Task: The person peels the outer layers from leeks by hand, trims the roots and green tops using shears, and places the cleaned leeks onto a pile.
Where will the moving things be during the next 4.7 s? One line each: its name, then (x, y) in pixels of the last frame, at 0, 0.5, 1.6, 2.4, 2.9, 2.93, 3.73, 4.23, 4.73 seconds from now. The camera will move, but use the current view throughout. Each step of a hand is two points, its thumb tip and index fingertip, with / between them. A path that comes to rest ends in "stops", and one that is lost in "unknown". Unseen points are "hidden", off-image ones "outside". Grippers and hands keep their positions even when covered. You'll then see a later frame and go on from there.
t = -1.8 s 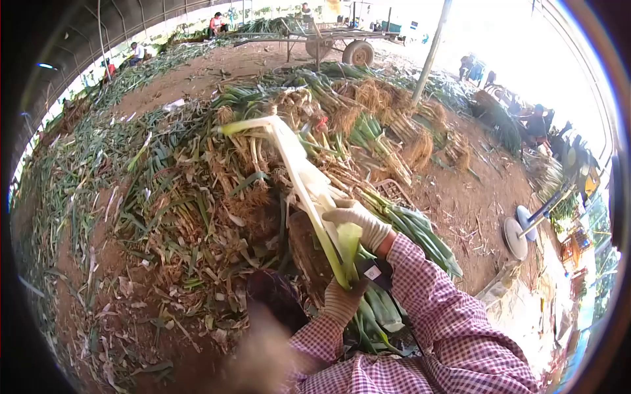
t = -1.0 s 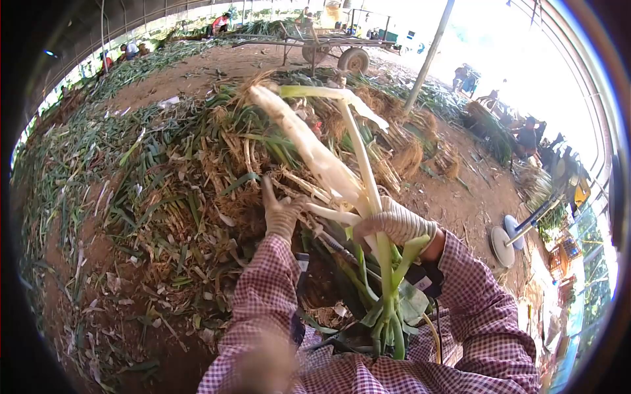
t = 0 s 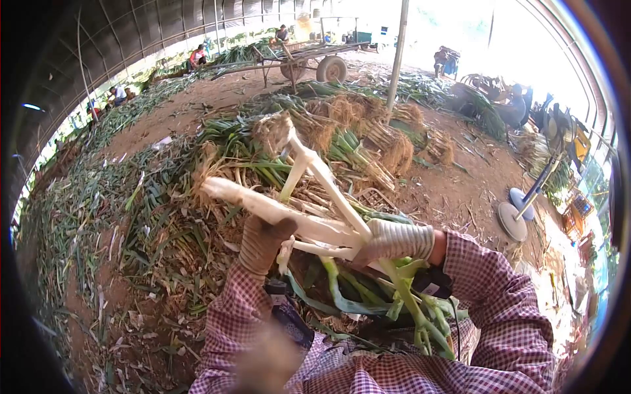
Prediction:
bunch of peeled leeks: (345, 236) (402, 241) (403, 269) (511, 200) (544, 304) (539, 310) hidden hidden hidden
metal trimming tool with yellow hose: (310, 240) (310, 240) (310, 240) (310, 240) (310, 240) (310, 240) (310, 240) (310, 240) (352, 248)
pale strip of leek skin: (276, 217) (167, 269) hidden hidden hidden hidden hidden hidden hidden
long green leek leaf: hidden hidden hidden (463, 297) (408, 302) (409, 302) (310, 258) hidden hidden
left hand: (295, 223)/(290, 209) (169, 272)/(161, 269) (255, 221)/(255, 220) (468, 296)/(466, 290) (416, 299)/(412, 295) (416, 299)/(412, 295) (286, 233)/(282, 226) (198, 281)/(181, 280) (334, 261)/(329, 261)
right hand: (355, 265)/(354, 259) (414, 265)/(413, 258) (429, 283)/(425, 274) (512, 218)/(511, 213) (548, 313)/(549, 312) (544, 318)/(544, 318) (460, 270)/(465, 251) (337, 258)/(333, 242) (360, 259)/(358, 249)

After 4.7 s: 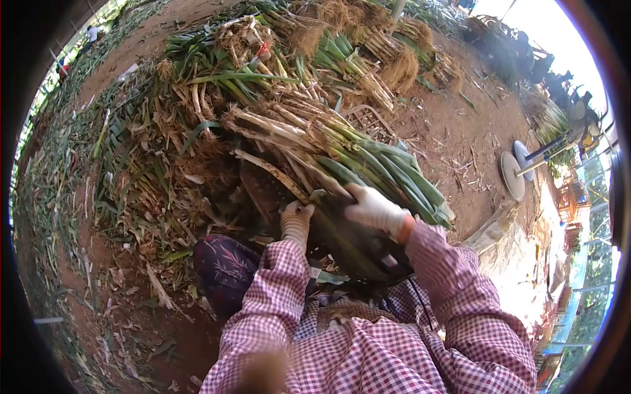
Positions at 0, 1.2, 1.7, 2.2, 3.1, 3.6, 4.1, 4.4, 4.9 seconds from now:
metal trimming tool with yellow hose: (333, 199) (313, 210) (265, 175) (356, 210) (359, 243) (365, 243) (373, 246) (373, 246) (385, 241)
bunch of leeks with green tops: (299, 194) (301, 195) (302, 208) (303, 221) (305, 217) (310, 219) (310, 214) (310, 215) (300, 219)
left hand: (310, 204)/(305, 201) (327, 211)/(316, 210) (335, 217)/(315, 216) (320, 223)/(311, 224) (328, 227)/(312, 225) (336, 228)/(323, 230) (332, 224)/(318, 222) (337, 220)/(319, 227) (329, 223)/(320, 219)
right hand: (343, 217)/(341, 199) (328, 224)/(336, 210) (286, 193)/(291, 181) (370, 234)/(380, 222) (376, 270)/(385, 254) (377, 272)/(388, 257) (382, 276)/(391, 262) (382, 275)/(390, 262) (390, 279)/(397, 262)

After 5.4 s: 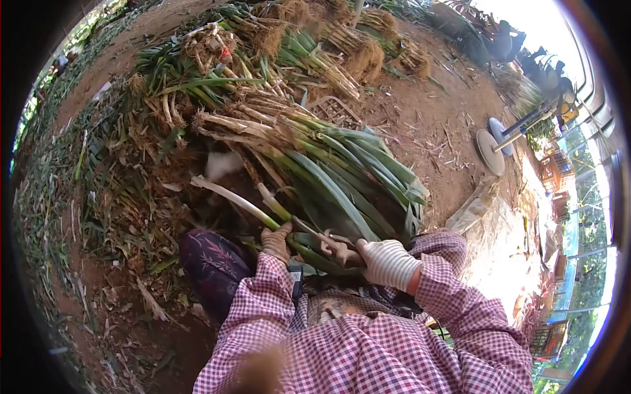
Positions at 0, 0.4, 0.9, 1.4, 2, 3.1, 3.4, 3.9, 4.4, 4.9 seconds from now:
metal trimming tool with yellow hose: (340, 251) (297, 222) (261, 184) (280, 192) (339, 236) (304, 214) (273, 184) (284, 172) (303, 187) (327, 211)
bunch of leeks with green tops: (271, 223) (272, 222) (271, 220) (275, 218) (283, 201) (283, 216) (282, 218) (281, 225) (276, 206) (276, 203)
left hand: (290, 219)/(283, 218) (290, 218)/(284, 211) (293, 220)/(284, 211) (297, 226)/(293, 219) (299, 202)/(299, 202) (302, 220)/(300, 213) (303, 227)/(302, 225) (299, 233)/(302, 233) (293, 209)/(299, 202) (293, 210)/(302, 200)
right hand: (363, 270)/(367, 252) (318, 241)/(325, 228) (267, 197)/(287, 186) (291, 209)/(306, 197) (357, 260)/(366, 243) (323, 234)/(331, 220) (290, 200)/(300, 187) (293, 189)/(310, 179) (316, 203)/(329, 193) (338, 242)/(349, 227)

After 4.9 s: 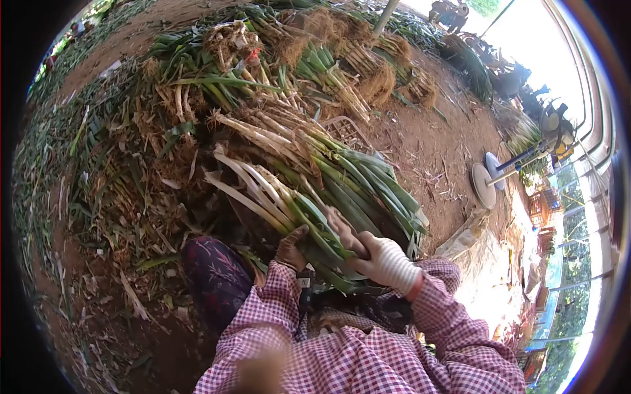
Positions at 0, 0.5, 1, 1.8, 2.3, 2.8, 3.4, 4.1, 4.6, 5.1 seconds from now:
metal trimming tool with yellow hose: (343, 233) (325, 234) (281, 196) (300, 199) (269, 195) (309, 161) stops
bunch of leeks with green tops: (288, 219) (286, 225) (280, 226) (285, 232) (284, 233) (292, 229) (310, 184) (296, 242) (340, 238) (329, 263)
left hand: (305, 228)/(314, 219) (305, 230)/(314, 220) (302, 240)/(307, 230) (309, 254)/(314, 240) (311, 253)/(319, 241) (323, 244)/(325, 233) (276, 218)/(261, 196) (112, 189)/(111, 183) (92, 277)/(94, 274) (150, 200)/(155, 182)
right hand: (351, 265)/(362, 251) (339, 256)/(353, 242) (297, 217)/(308, 207) (311, 218)/(326, 211) (283, 212)/(294, 203) (289, 228)/(305, 183) (312, 220)/(316, 177) (319, 292)/(313, 244) (361, 281)/(360, 240) (349, 299)/(346, 256)

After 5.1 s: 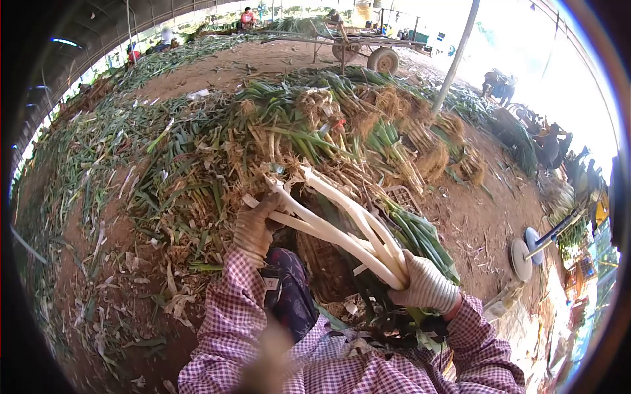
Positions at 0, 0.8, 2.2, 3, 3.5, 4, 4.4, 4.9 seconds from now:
bunch of leeks with green tops: (383, 261) (385, 272) (407, 273) (390, 271) (402, 243) (385, 254) (393, 254) (413, 248)
left hand: (274, 197)/(276, 189) (284, 215)/(279, 196) (245, 187)/(244, 184) (329, 195)/(324, 183) (339, 210)/(331, 202) (385, 215)/(382, 205) (401, 215)/(398, 206) (425, 210)/(409, 205)
right hand: (390, 295)/(393, 262) (395, 306)/(400, 271) (407, 305)/(414, 277) (392, 299)/(400, 277) (396, 260)/(397, 250) (394, 260)/(392, 246) (400, 250)/(398, 242) (400, 243)/(406, 228)

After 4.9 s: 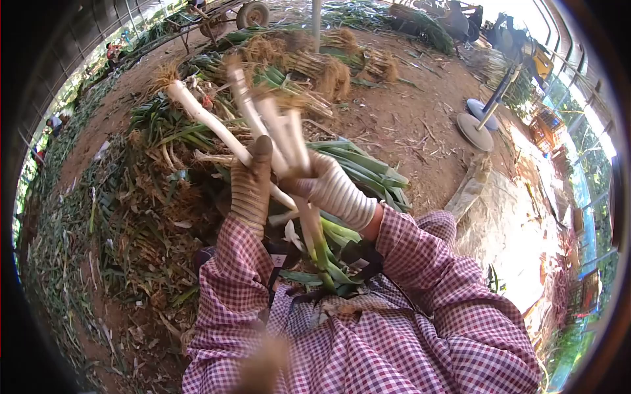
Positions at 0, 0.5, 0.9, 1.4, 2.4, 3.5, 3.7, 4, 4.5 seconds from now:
metal trimming tool with yellow hose: (276, 166) (276, 166) (276, 166) (276, 166) (276, 166) (276, 166) (279, 166) (279, 169) (290, 170)
bunch of leeks with green tops: (296, 187) (336, 163) (326, 165) (343, 171) (567, 196) (466, 292) hidden hidden hidden
left hand: (275, 143)/(271, 145) (280, 140)/(283, 141) (324, 155)/(320, 143) (357, 203)/(351, 168) (369, 195)/(366, 174) (365, 217)/(370, 205) (344, 214)/(343, 197) (286, 205)/(276, 195) (291, 177)/(283, 173)
right hand: (282, 189)/(279, 170) (324, 135)/(310, 123) (315, 144)/(301, 135) (332, 152)/(311, 120) unknown

